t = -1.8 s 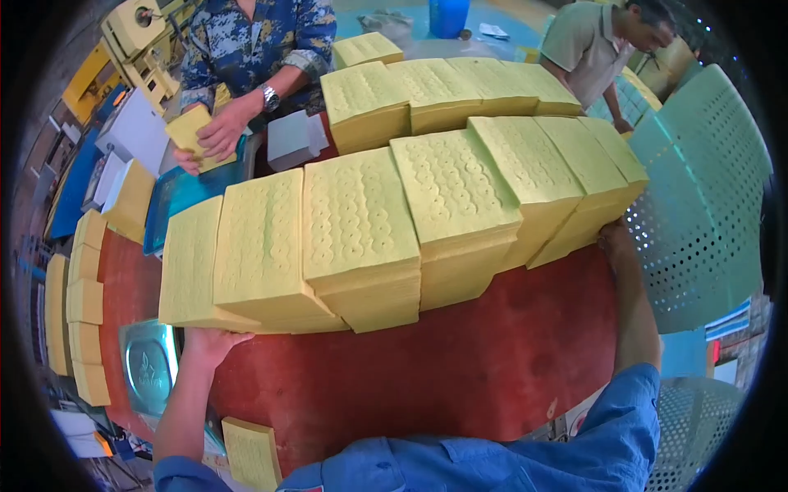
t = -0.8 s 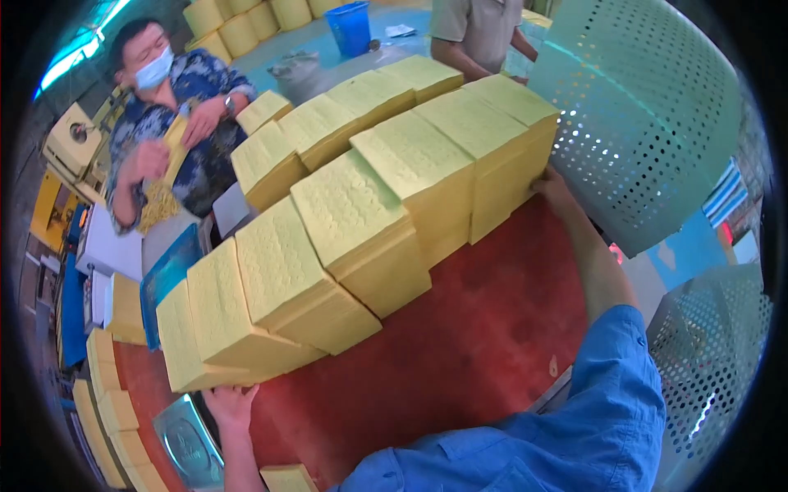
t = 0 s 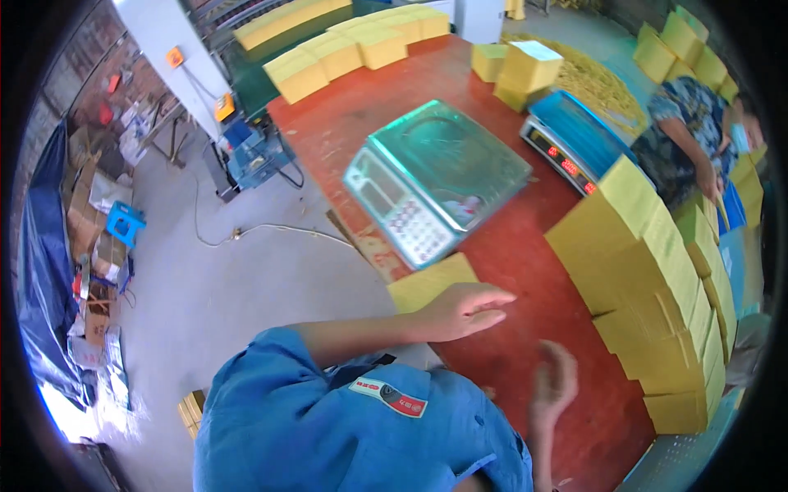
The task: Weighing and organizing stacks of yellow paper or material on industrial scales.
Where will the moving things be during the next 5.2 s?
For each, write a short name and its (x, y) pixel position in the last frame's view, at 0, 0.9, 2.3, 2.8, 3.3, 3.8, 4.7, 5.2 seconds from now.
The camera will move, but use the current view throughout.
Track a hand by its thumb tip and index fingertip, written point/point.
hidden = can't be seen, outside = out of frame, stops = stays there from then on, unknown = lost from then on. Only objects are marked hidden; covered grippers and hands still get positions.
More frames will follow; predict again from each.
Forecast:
thick yellow paper stack: (382, 46) (382, 46) (389, 57) (387, 53) (415, 71) (350, 113) (367, 127) (451, 149)
left hand: (497, 317)/(507, 289) (260, 218)/(268, 207) (402, 56)/(409, 43) (396, 53)/(404, 37) (417, 79)/(437, 63) (339, 122)/(366, 104) (343, 108)/(361, 117) (424, 129)/(443, 138)
right hand: (540, 370)/(547, 352) (289, 202)/(288, 198) (312, 164)/(315, 155) (306, 161)/(311, 153) (306, 157)/(311, 149) (294, 154)/(300, 146) (351, 133)/(350, 109) (450, 132)/(451, 117)

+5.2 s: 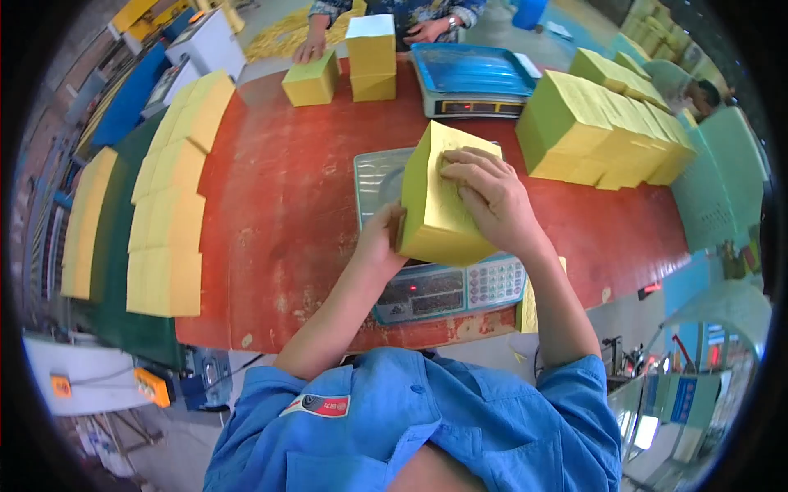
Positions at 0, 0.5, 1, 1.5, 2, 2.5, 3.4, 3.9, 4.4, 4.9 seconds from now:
thick yellow paper stack: (446, 197) (439, 205) (442, 238) stops
thick yellow paper stack: (180, 283) (180, 283) (180, 283) (173, 285) (211, 306) (331, 344) (339, 223) (448, 159) (444, 168) (448, 156)
left hand: (396, 203)/(419, 193) (451, 263)/(449, 228) (306, 306)/(301, 289) (163, 288)/(153, 272) (200, 320)/(186, 293) (304, 361)/(294, 327) (256, 283)/(289, 231) (412, 147)/(417, 151) (408, 155)/(414, 157) (358, 127)/(386, 127)
right hand: (466, 189)/(453, 173) (426, 174)/(414, 144) (335, 317)/(315, 310) (293, 321)/(281, 315) (279, 344)/(276, 338) (373, 363)/(356, 355) (440, 262)/(435, 221) (505, 177)/(482, 174) (500, 185)/(477, 180) (522, 172)/(502, 154)

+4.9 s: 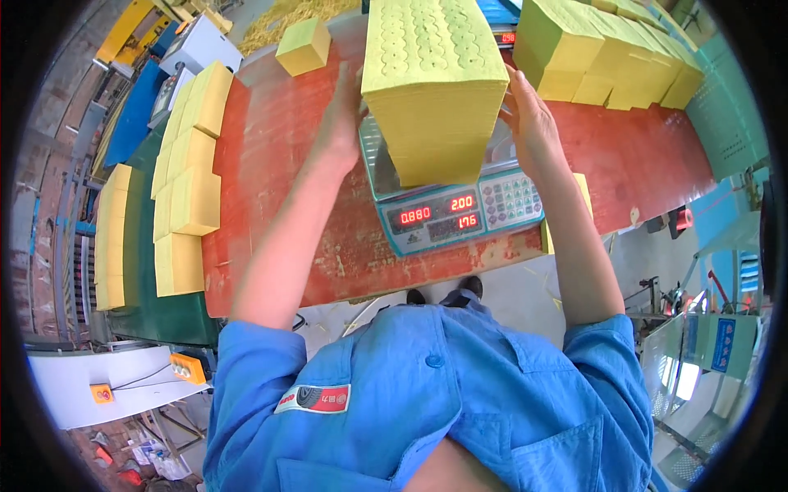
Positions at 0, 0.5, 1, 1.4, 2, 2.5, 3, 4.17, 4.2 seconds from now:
thick yellow paper stack: (433, 74) (424, 52) (424, 60) stops
left hand: (340, 62)/(372, 63) (381, 57)/(398, 51) (290, 164)/(317, 151) (249, 296)/(275, 301) outside outside (527, 292)/(542, 268) (571, 216)/(568, 198) (567, 216)/(564, 197)
right hand: (511, 77)/(491, 69) (467, 33)/(435, 52) (561, 113)/(529, 104) (572, 253)/(555, 247) (544, 321)/(530, 313) (530, 321)/(516, 312) (584, 293)/(577, 281) (603, 223)/(608, 201) (601, 222)/(607, 200)

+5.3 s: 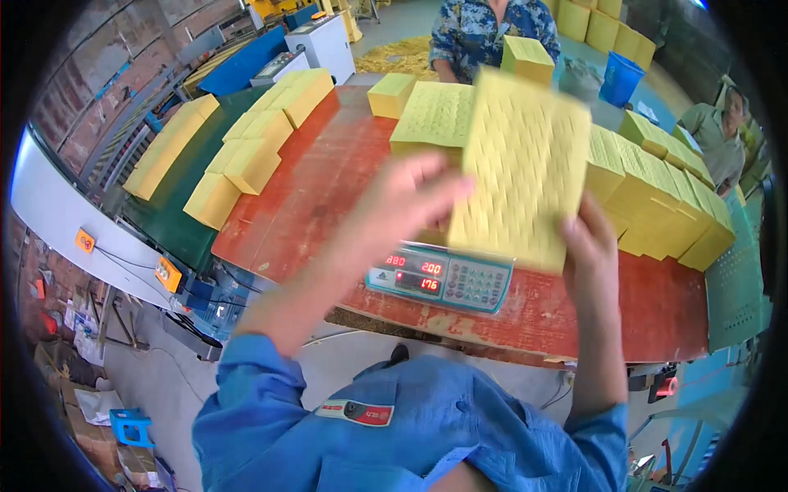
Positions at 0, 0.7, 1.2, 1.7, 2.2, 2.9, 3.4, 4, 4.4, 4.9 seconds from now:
thin yellow paper stack: (521, 170) (453, 101) (451, 105) (452, 106) (444, 106) stops
left hand: (464, 188)/(469, 189) (417, 95)/(418, 111) (414, 100)/(415, 116) (396, 80)/(415, 94) (400, 86)/(439, 92) (324, 152)/(342, 148) (314, 272)/(321, 271) (320, 273)/(325, 276) (329, 253)/(333, 253) (436, 142)/(443, 112)
right hand: (566, 216)/(554, 191) (484, 99)/(482, 115) (477, 106)/(480, 117) (516, 100)/(509, 106) (499, 95)/(476, 96) (519, 160)/(517, 151) (542, 312)/(540, 305) (545, 315)/(541, 307) stops

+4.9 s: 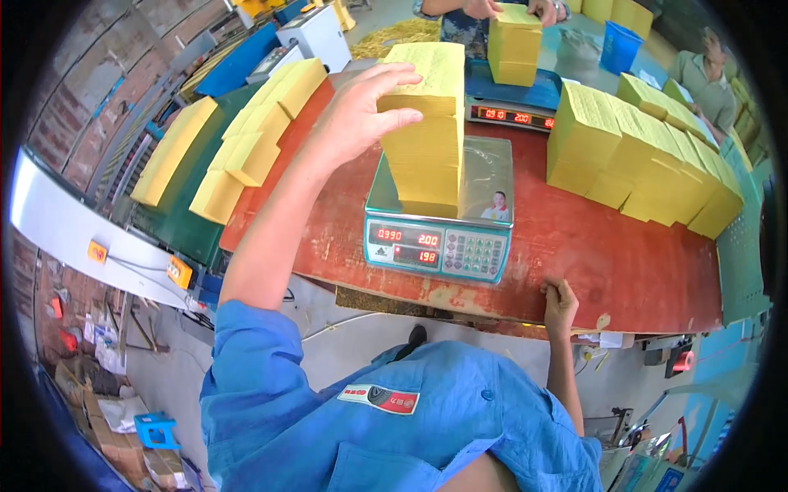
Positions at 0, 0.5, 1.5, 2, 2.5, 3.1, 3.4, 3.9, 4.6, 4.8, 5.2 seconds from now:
thin bundle of yellow sheets: hidden hidden (557, 289) (544, 282) stops
few yellow paper sheets: hidden hidden hidden hidden (420, 81) (424, 75) (428, 82) (571, 300) (543, 277) stops
left hand: (412, 112)/(417, 83) (410, 99)/(416, 80) (446, 313)/(447, 301) (405, 309)/(404, 306) (406, 120)/(411, 95) (408, 103)/(415, 94) (405, 108)/(413, 101) (507, 318)/(516, 295) (514, 303)/(513, 285) stops
right hand: (553, 287)/(548, 281) (557, 287)/(552, 280) (571, 295)/(574, 280) (561, 287)/(567, 271) (566, 277)/(567, 259) (544, 289)/(540, 277) (540, 265)/(532, 251) (581, 304)/(585, 288) (554, 276)/(559, 256) (557, 277)/(569, 254) (561, 285)/(575, 263)

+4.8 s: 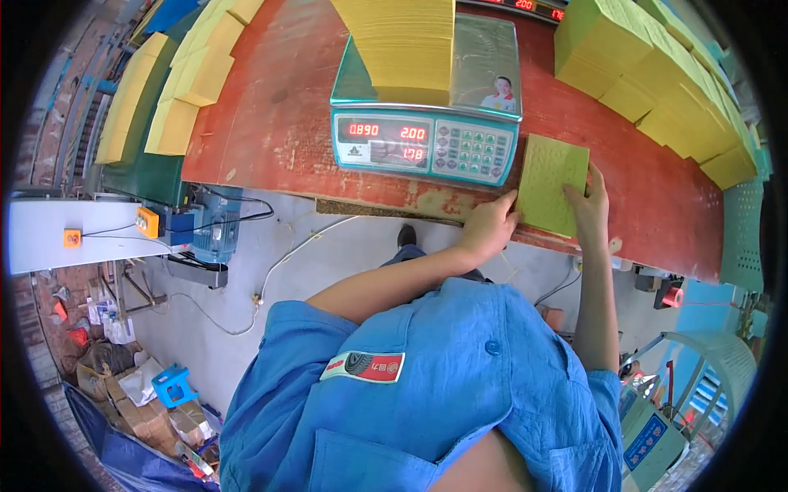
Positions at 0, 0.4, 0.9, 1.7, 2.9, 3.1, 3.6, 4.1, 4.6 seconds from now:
few yellow paper sheets: (553, 186) (551, 187) (557, 183) (562, 183) outside outside outside outside hidden
left hand: (518, 213)/(518, 190) (516, 216)/(516, 188) (530, 233)/(541, 216) (535, 218)/(539, 216) outside outside outside (269, 4)/(276, 28) (259, 169)/(270, 190)
right hand: (567, 187)/(581, 162) (570, 196)/(587, 173) (590, 231)/(596, 218) (575, 261)/(577, 247) outside outside outside (546, 15)/outside (541, 161)/(533, 146)

